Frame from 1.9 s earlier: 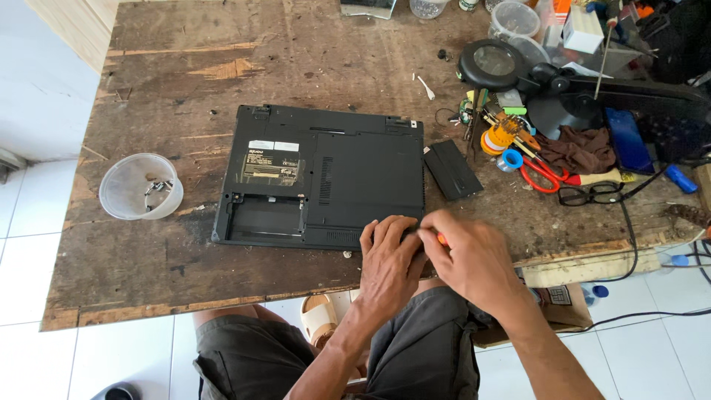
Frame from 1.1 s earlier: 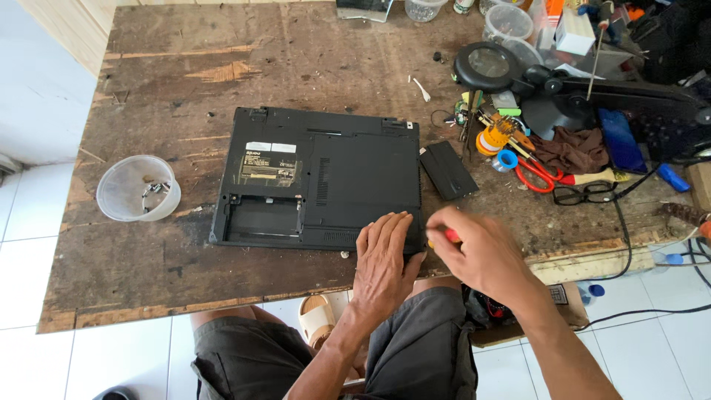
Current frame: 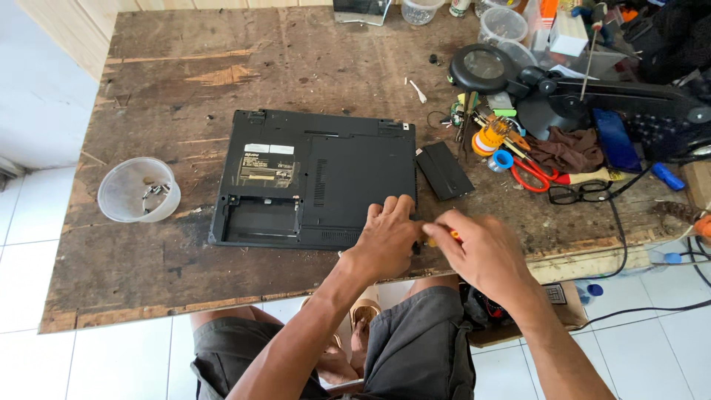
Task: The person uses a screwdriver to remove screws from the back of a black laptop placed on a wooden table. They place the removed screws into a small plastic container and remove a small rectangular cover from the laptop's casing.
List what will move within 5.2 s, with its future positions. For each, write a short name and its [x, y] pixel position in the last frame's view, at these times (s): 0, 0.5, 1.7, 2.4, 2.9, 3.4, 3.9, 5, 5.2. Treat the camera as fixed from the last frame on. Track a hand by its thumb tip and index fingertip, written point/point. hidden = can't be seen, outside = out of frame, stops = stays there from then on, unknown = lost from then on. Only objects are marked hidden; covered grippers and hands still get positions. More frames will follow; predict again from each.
red and yellow screwdriver: [447, 237] [445, 239] [465, 238] [488, 232] [473, 225] [445, 205] [444, 198] [429, 194] [431, 192]
left hand: [409, 254]/[414, 243] [411, 252]/[410, 245] [413, 251]/[415, 240] [161, 189]/[171, 173] [143, 200]/[142, 191] [294, 215]/[283, 190] [371, 231]/[363, 203] [372, 227]/[364, 201] [405, 220]/[404, 190]
right hand: [437, 229]/[434, 226] [438, 248]/[435, 228] [459, 245]/[460, 219] [488, 240]/[493, 227] [476, 224]/[478, 219] [440, 209]/[446, 195] [438, 200]/[446, 185] [427, 200]/[423, 189] [414, 185]/[429, 194]

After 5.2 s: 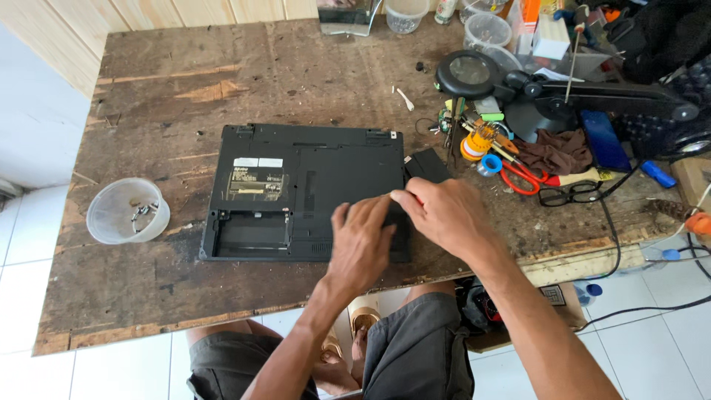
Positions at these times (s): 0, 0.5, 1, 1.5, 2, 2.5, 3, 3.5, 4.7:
red and yellow screwdriver: [418, 201] [424, 196] [417, 204] [420, 203] [428, 196] [425, 194] [421, 195] [431, 193] [437, 196]
left hand: [394, 229]/[392, 199] [410, 230]/[399, 193] [410, 222]/[406, 212] [406, 220]/[409, 213] [416, 233]/[402, 194] stops
right hand: [400, 195]/[416, 203] [410, 199]/[414, 192] [411, 219]/[411, 193] [402, 209]/[408, 186] [406, 196]/[420, 189] [410, 193]/[406, 189] [413, 205]/[413, 181] [418, 199]/[418, 177] [428, 200]/[429, 176]

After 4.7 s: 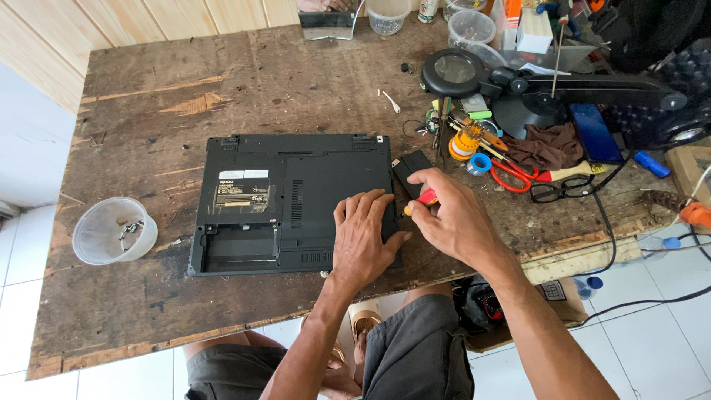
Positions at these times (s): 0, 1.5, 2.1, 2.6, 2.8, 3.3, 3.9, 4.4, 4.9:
red and yellow screwdriver: [422, 200] [428, 224] [401, 228] [407, 184] [397, 194] [234, 291] hidden hidden [209, 287]
left hand: [408, 238]/[392, 200] [102, 242]/[110, 238] [206, 255]/[183, 243] [261, 295]/[217, 266] [246, 299]/[227, 275] [231, 303]/[226, 293] [218, 303]/[221, 312] [223, 299]/[226, 291] [227, 302]/[225, 298]
right hand: [414, 205]/[414, 181] [439, 223]/[437, 219] [415, 234]/[416, 226] [414, 184]/[416, 178] [395, 201]/[406, 189] [228, 298]/[238, 287] [176, 296]/[204, 288] [211, 294]/[202, 298] [209, 295]/[200, 287]

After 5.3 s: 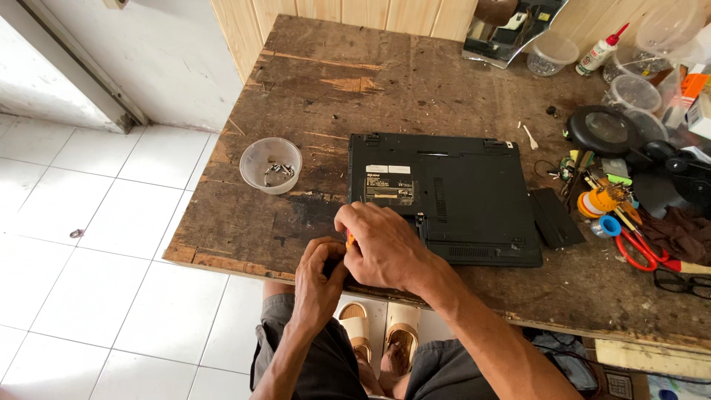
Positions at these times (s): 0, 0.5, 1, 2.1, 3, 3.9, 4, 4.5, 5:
red and yellow screwdriver: [350, 240] [355, 238] hidden [356, 238] [365, 235] [417, 236] [417, 235] [415, 234] [405, 239]
right hand: [354, 244]/[344, 234] [331, 240]/[345, 228] [337, 231]/[362, 240] [346, 243]/[346, 224] [354, 237]/[355, 234] [415, 233]/[418, 221] [414, 233]/[417, 223] [414, 233]/[418, 222] [407, 235]/[404, 229]

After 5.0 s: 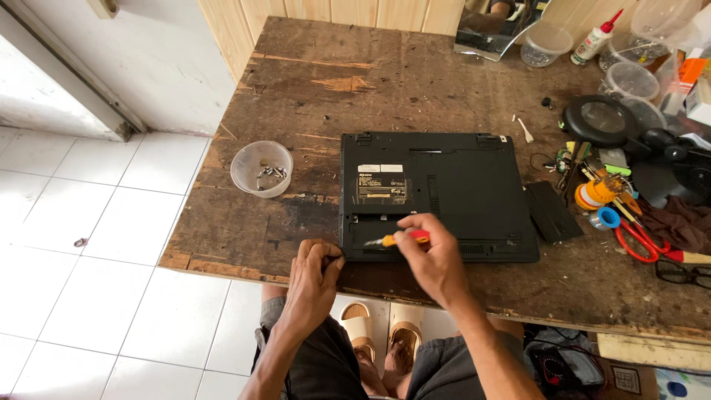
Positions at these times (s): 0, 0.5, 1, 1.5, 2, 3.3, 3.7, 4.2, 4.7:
red and yellow screwdriver: [398, 239] [367, 251] [350, 256] [368, 249] [389, 243] [417, 239] [416, 237] [416, 238] [369, 218]
left hand: [339, 264]/[336, 257] [345, 264]/[340, 257] [343, 263]/[339, 256] [345, 261]/[341, 255] [346, 255]/[343, 257] [260, 189]/[260, 178] [243, 180]/[240, 167] [364, 233]/[336, 206] [364, 254]/[344, 226]
right hand: [399, 235]/[397, 229] [362, 246]/[360, 234] [355, 254]/[355, 244] [366, 252]/[361, 237] [389, 247]/[387, 230] [420, 241]/[423, 230] [418, 238]/[422, 230] [415, 236]/[421, 232] [359, 219]/[363, 214]

